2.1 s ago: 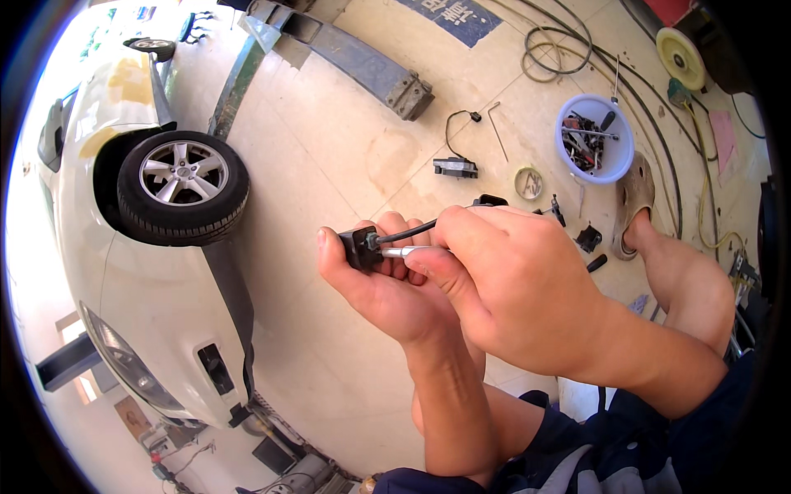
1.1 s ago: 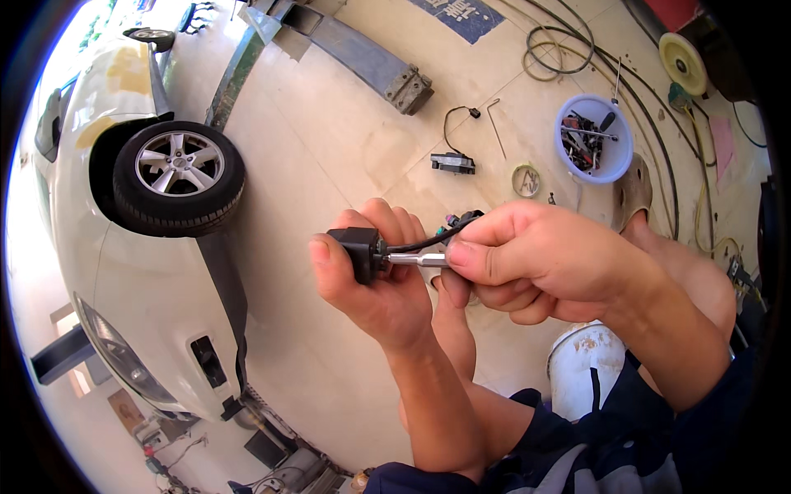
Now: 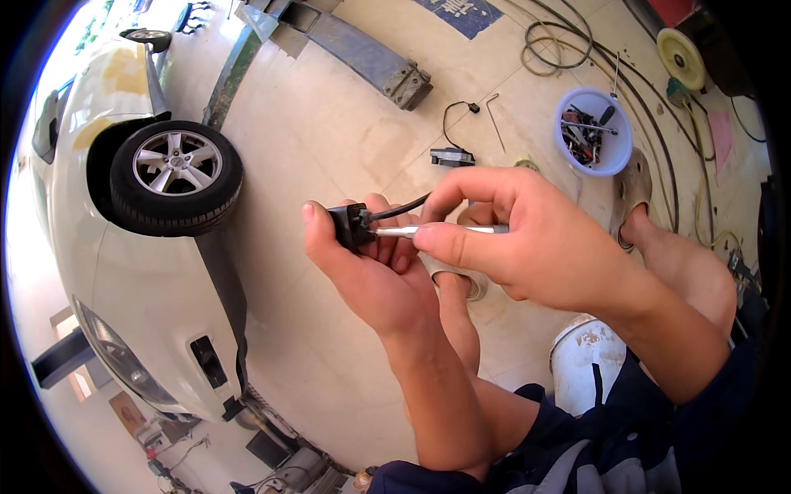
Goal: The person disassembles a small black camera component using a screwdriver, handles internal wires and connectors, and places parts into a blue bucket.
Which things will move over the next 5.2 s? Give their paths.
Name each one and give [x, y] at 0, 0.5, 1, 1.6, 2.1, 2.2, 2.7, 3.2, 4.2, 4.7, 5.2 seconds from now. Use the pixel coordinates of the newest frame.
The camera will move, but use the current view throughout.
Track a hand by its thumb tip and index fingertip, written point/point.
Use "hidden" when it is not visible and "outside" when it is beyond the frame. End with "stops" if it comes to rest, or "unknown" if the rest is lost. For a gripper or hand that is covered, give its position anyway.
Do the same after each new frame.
small black camera module with cable: [350, 226] [343, 256] [341, 241] [344, 249] [340, 258] [344, 258] [361, 250] [345, 255] [345, 251] [344, 250] [353, 245]
silver precision screwdriver: [463, 230] [442, 275] [437, 248] [452, 253] [463, 202] [469, 210] [483, 229] [456, 245] [466, 237] [444, 246] [457, 241]
left hand: [302, 207]/[364, 239] [287, 238]/[365, 267] [296, 225]/[359, 256] [283, 239]/[364, 266] [278, 256]/[365, 272] [279, 257]/[368, 272] [300, 243]/[382, 263] [284, 249]/[370, 267] [284, 244]/[370, 264] [282, 242]/[370, 262] [295, 237]/[377, 258]
right hand: [431, 239]/[439, 241] [448, 253]/[468, 307] [428, 261]/[435, 251] [425, 253]/[436, 247] [425, 199]/[431, 207] [419, 201]/[430, 212] [439, 227]/[443, 191] [428, 256]/[432, 217] [434, 250]/[430, 212] [428, 250]/[425, 213] [429, 242]/[427, 210]

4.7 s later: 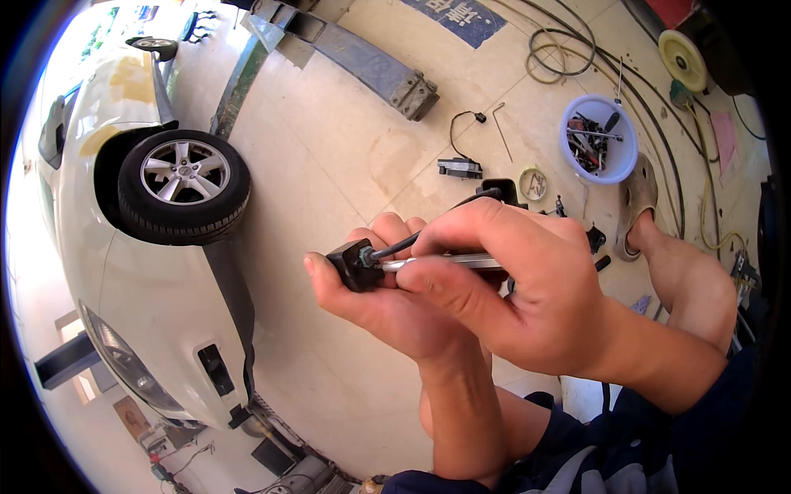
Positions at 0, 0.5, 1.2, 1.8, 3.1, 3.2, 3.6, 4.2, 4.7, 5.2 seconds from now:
small black camera module with cable: [355, 264] [364, 260] [356, 251] [350, 274] [369, 270] [377, 267] [398, 239] [378, 248] [370, 255] [366, 267]
silver precision screwdriver: [452, 261] [465, 256] [452, 263] [435, 296] [447, 295] [452, 306] [470, 256] [460, 257] [496, 269] [461, 258]
left hand: [294, 257]/[381, 276] [306, 252]/[387, 272] [305, 239]/[373, 268] [283, 265]/[368, 288] [306, 256]/[378, 289] [318, 249]/[389, 283] [337, 213]/[399, 257] [320, 232]/[396, 268] [312, 239]/[385, 268] [300, 260]/[387, 275]
right hand: [437, 265]/[433, 229] [438, 257]/[436, 226] [458, 271]/[468, 261] [448, 294]/[475, 344] [459, 291]/[472, 337] [463, 291]/[474, 349] [499, 278]/[483, 257] [468, 247]/[488, 278] [461, 268]/[475, 254] [453, 229]/[465, 209]

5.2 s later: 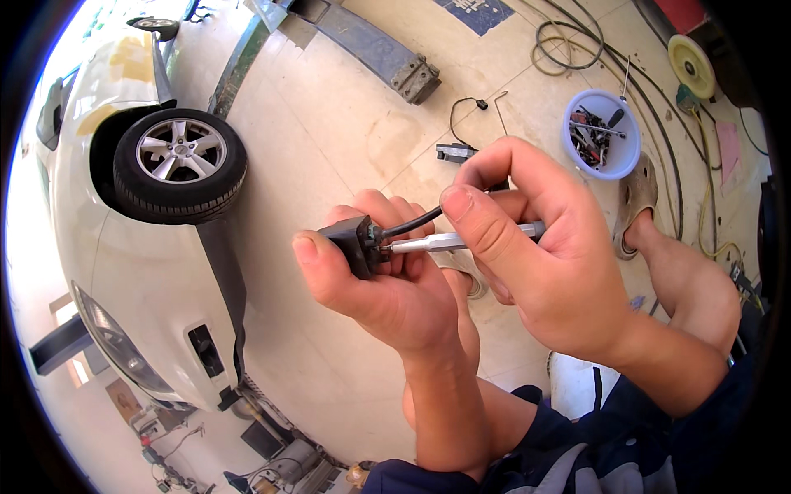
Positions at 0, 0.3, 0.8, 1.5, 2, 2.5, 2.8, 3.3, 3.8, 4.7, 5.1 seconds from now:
small black camera module with cable: [353, 245] [350, 246] [341, 244] [336, 227] [468, 199] [517, 219] [540, 157] [559, 135] [556, 137] [569, 137] [568, 149]
silver precision screwdriver: [455, 240] [465, 237] [455, 240] [449, 253] [517, 159] [570, 211] [567, 105] [578, 82] [579, 87] [594, 79] [597, 95]
left hand: [285, 235]/[376, 255] [280, 238]/[370, 257] [276, 240]/[369, 251] [294, 215]/[356, 231] [432, 143]/[507, 168] [441, 137]/[521, 164] [473, 165]/[521, 156] [532, 180]/[538, 167] [518, 172]/[539, 158] [534, 173]/[547, 151] [521, 181]/[546, 149]
right hand: [447, 207]/[462, 188] [441, 237]/[460, 188] [458, 238]/[454, 204] [464, 260]/[451, 222] [489, 203]/[466, 179] [508, 273]/[498, 199] [547, 125]/[524, 127] [588, 102]/[531, 98] [587, 116]/[529, 95] [602, 103]/[531, 87] [610, 144]/[537, 85]

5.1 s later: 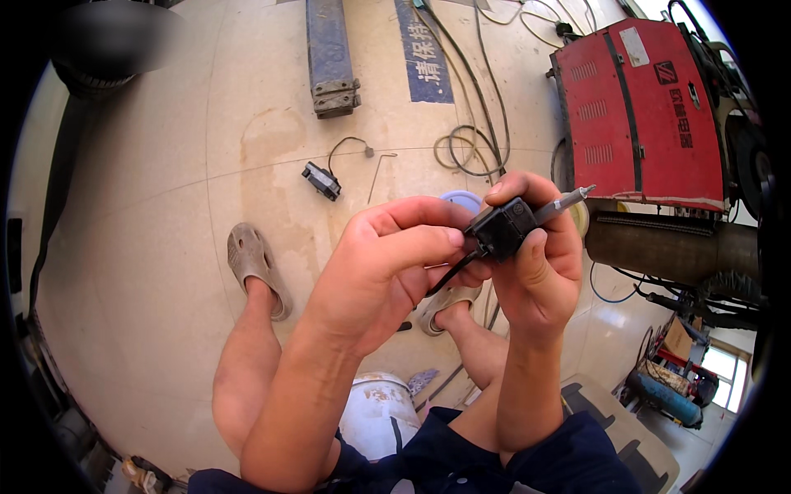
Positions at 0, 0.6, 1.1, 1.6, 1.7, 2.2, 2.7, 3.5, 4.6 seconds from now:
small black camera module with cable: [503, 228] [518, 231] [520, 236] [521, 237] [523, 240] [517, 237] [526, 249] [406, 178] [433, 214]
silver precision screwdriver: [550, 210] [562, 208] [563, 209] [566, 213] [570, 215] [567, 217] [574, 226] [537, 192] [456, 221]
left hand: [450, 233]/[472, 220] [472, 247]/[482, 225] [473, 251]/[475, 235] [468, 247]/[473, 233] [465, 246]/[473, 233] [471, 241]/[475, 227] [493, 263]/[486, 245] [351, 152]/[450, 174] [389, 174]/[452, 194]
right hand: [552, 239]/[505, 179] [566, 235]/[509, 183] [571, 242]/[512, 185] [571, 242]/[520, 185] [571, 252]/[520, 188] [560, 254]/[517, 186] [584, 263]/[522, 190] [530, 203]/[486, 160] [417, 244]/[433, 192]

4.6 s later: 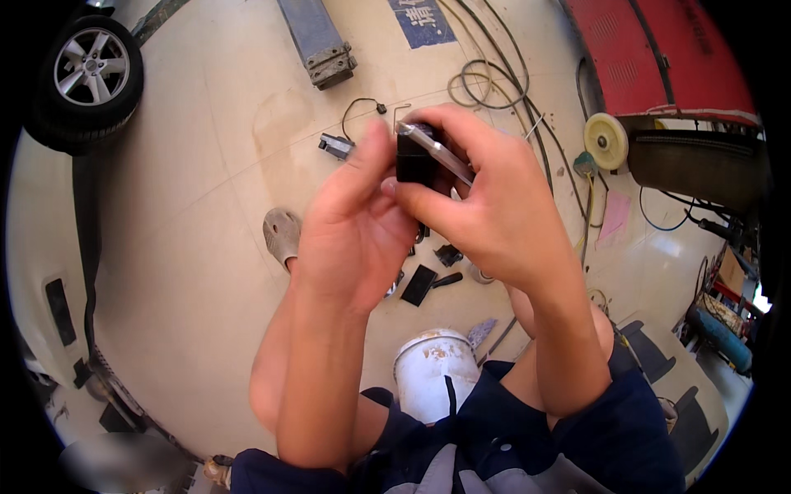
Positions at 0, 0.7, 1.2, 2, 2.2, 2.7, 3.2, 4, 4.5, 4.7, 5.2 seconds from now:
small black camera module with cable: [417, 156] [578, 116] [566, 130] [508, 113] [493, 134] [531, 110] [544, 123] [525, 152] [484, 187] [500, 180] [525, 193]
silver precision screwdriver: [446, 158] [583, 139] [570, 152] [572, 115] [564, 137] [591, 124] [582, 121] [549, 117] [521, 164] [533, 158] [551, 158]
small black camera bracket: hidden hidden hidden hidden hidden [420, 147] [395, 127] [379, 161] [363, 226] hidden hidden
left hand: [349, 126]/[430, 128] [374, 167]/[394, 181] [366, 120]/[375, 128] [474, 153]/[463, 138] [495, 177]/[469, 130] [453, 169]/[432, 120] [424, 148]/[394, 100] [393, 178]/[383, 149] [371, 232]/[356, 215] [395, 180]/[391, 178] [497, 232]/[486, 213]
right hand: [405, 193]/[412, 131] [547, 137]/[562, 114] [540, 143]/[544, 130] [544, 110]/[507, 100] [527, 137]/[497, 100] [559, 114]/[518, 87] [579, 101]/[518, 110] [540, 123]/[492, 150] [507, 155]/[482, 188] [512, 156]/[507, 199] [528, 152]/[549, 202]

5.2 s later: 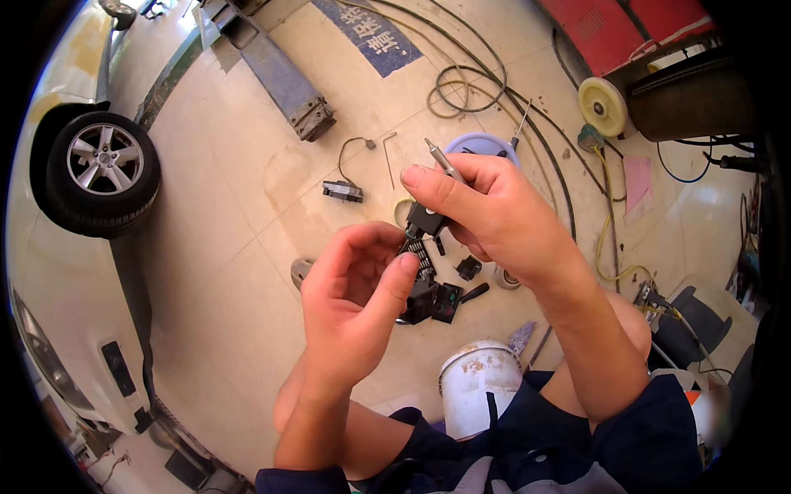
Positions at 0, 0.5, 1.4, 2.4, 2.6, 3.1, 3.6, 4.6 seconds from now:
small black camera module with cable: [428, 216] [422, 208] [409, 219] [411, 220] [407, 217] [394, 220] [400, 222] [373, 198]
silver precision screwdriver: [450, 169] [457, 165] [415, 164] [406, 166] [423, 160] [428, 170] [411, 163] [423, 184]
left hand: [411, 260]/[402, 243] [411, 244]/[397, 237] [391, 250]/[393, 247] [383, 257]/[389, 255] [374, 250]/[383, 251] [362, 252]/[389, 262] [360, 259]/[392, 267] [328, 221]/[358, 267]
right hand: [413, 176]/[467, 214] [418, 172]/[424, 192] [399, 173]/[424, 231] [402, 173]/[423, 247] [402, 169]/[406, 218] [398, 173]/[379, 202] [398, 168]/[397, 228] [402, 199]/[370, 180]

